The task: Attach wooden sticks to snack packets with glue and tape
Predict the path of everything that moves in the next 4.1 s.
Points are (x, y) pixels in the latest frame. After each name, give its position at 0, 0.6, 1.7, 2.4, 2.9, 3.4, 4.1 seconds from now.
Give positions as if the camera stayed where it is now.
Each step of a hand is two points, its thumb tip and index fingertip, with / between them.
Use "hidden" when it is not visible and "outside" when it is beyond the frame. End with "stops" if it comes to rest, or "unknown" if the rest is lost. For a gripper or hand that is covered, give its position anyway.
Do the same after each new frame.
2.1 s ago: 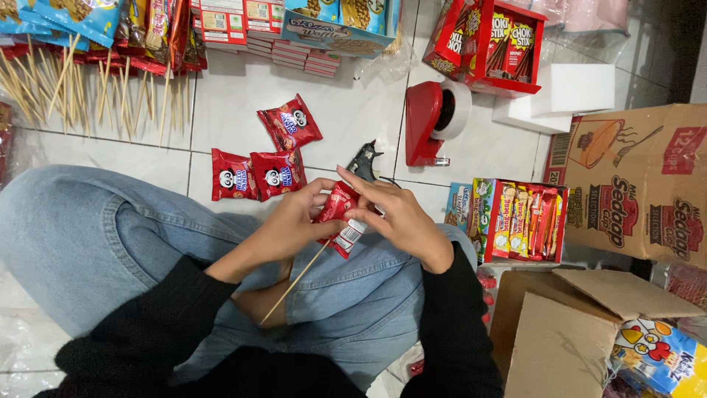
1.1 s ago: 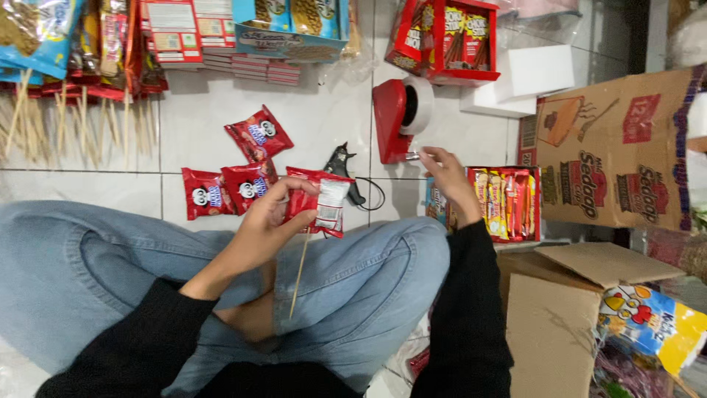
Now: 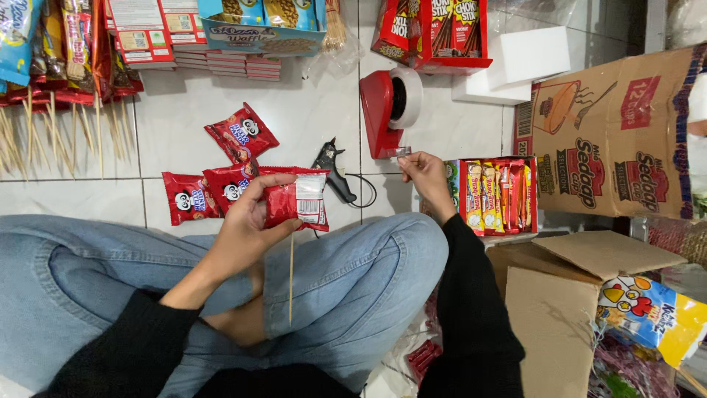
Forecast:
red snack packet on a wooden stick: (296, 200) (300, 214) (300, 212) (245, 177) (263, 145) (66, 120) outside
left hand: (303, 228)/(295, 176) (307, 241)/(308, 188) (302, 235)/(306, 188) (249, 189)/(184, 126) (242, 184)/(205, 136) (113, 165)/(95, 119) outside
right hand: (399, 160)/(401, 163) (318, 221)/(306, 221) (302, 214)/(321, 168) (284, 236)/(286, 212) (297, 223)/(292, 213) (279, 236)/(281, 206) (277, 210)/(278, 208)

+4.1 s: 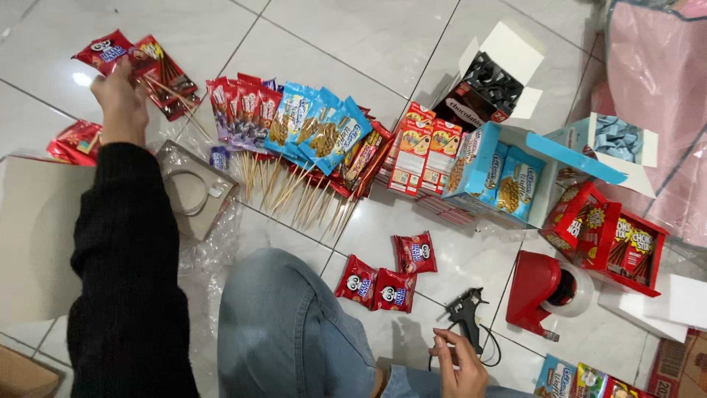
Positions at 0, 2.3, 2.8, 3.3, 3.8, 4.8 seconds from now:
red panda snack packet: (394, 291) (390, 289) (435, 298) (442, 291) (443, 292) (428, 301)
left hand: (129, 64)/(103, 76) (208, 85)/(200, 88) (459, 318)/(436, 256) (451, 302)/(437, 288) (441, 299)/(442, 309) (458, 314)/(456, 313)
right hand: (440, 337)/(435, 333) (392, 325)/(405, 277) (436, 326)/(460, 281) (460, 336)/(498, 320) (456, 322)/(470, 319) (450, 316)/(448, 318)

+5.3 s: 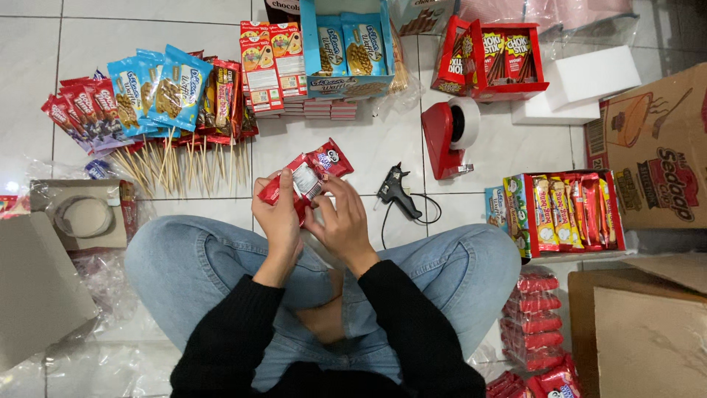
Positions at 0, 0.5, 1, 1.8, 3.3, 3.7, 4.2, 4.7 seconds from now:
red panda snack packet: (296, 186) (297, 180) (312, 181) (319, 202) (324, 245) (320, 200) (314, 181) (306, 161)
left hand: (287, 171)/(284, 192) (287, 173)/(285, 177) (325, 195)/(298, 150) (315, 213)/(312, 201) (315, 204)/(307, 196) (331, 198)/(316, 181) (315, 177)/(298, 169) (314, 171)/(287, 141)
right hand: (306, 205)/(316, 204) (316, 199)/(316, 198) (338, 194)/(341, 192) (336, 205)/(338, 204) (336, 249)/(344, 224) (356, 207)/(369, 177) (407, 96)/(405, 95) (405, 102)/(411, 107)

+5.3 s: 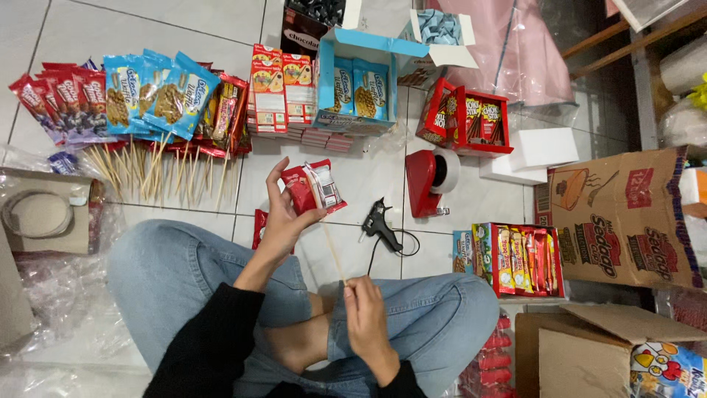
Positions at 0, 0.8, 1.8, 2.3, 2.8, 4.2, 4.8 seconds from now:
red panda snack packet: (313, 189) (323, 198) (328, 204) (328, 205) (325, 201) (321, 196) (317, 188)
wooden stick: (330, 243) (326, 246) (330, 249) (330, 249) (332, 250) (331, 241) (332, 225)
black hot glue gun: (380, 224) (377, 219) (371, 202) (371, 201) (370, 206) (373, 213) (401, 209)
left hand: (324, 210)/(288, 161) (328, 214)/(301, 169) (333, 220)/(313, 175) (335, 220)/(313, 174) (336, 221)/(310, 173) (331, 215)/(297, 168) (327, 210)/(286, 165)
right hand: (349, 290)/(345, 294) (391, 235)/(395, 220) (367, 232)/(384, 246) (369, 233)/(384, 243) (372, 235)/(381, 238) (374, 237)/(385, 216) (338, 248)/(335, 241)

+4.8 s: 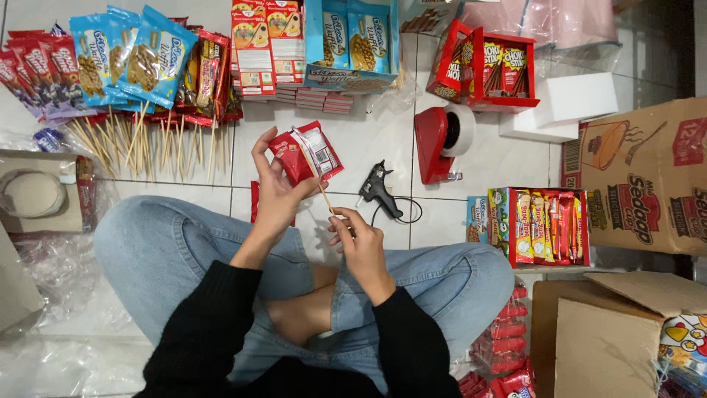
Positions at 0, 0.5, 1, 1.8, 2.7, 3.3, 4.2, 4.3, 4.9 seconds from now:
red panda snack packet: (306, 155) (305, 156) (327, 179) (343, 200) (336, 182) (329, 175) (305, 168) (306, 167) (341, 186)
wooden stick: (325, 196) (322, 195) (332, 229) (335, 246) (342, 225) hidden hidden hidden (340, 230)
left hand: (318, 179)/(270, 130) (318, 181)/(274, 132) (334, 201)/(307, 144) (344, 227)/(340, 176) (345, 203)/(328, 161) (336, 203)/(325, 167) (310, 173)/(289, 160) (311, 172)/(292, 158) (342, 195)/(334, 170)
right hand: (333, 220)/(331, 212) (335, 219)/(330, 215) (372, 191)/(368, 176) (349, 207)/(353, 189) (345, 196)/(349, 188) (343, 203)/(332, 177) (309, 227)/(303, 204) (318, 224)/(311, 201) (455, 165)/(454, 170)

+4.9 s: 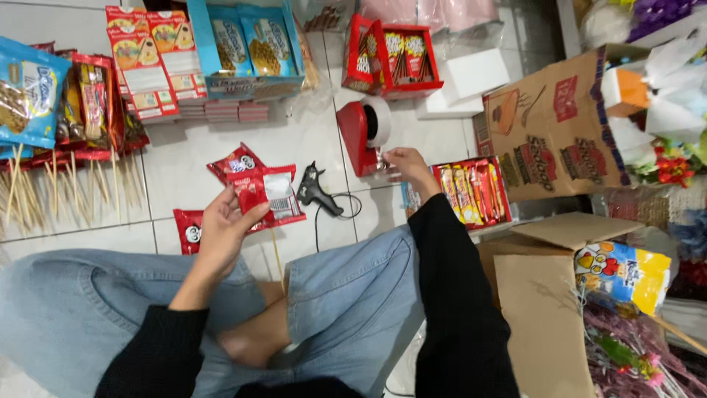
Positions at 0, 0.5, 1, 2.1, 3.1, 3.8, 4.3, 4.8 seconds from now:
red panda snack packet: (266, 197) (270, 200) (271, 204) (290, 229) (295, 223) (287, 209) stops
wooden stick: (274, 241) (276, 244) (276, 248) (268, 284) (274, 274) (278, 261) stops
left hand: (269, 205)/(256, 181) (276, 207)/(262, 180) (274, 209)/(261, 184) (295, 237)/(293, 209) (293, 234)/(286, 202) (285, 218)/(253, 195) (279, 212)/(253, 189) (280, 216)/(271, 190)
right hand: (381, 155)/(381, 159) (385, 168)/(385, 176) (382, 184)/(384, 184) (290, 222)/(285, 219) (301, 217)/(312, 181) (382, 156)/(383, 162) (381, 174)/(383, 176) (382, 180)/(385, 180)

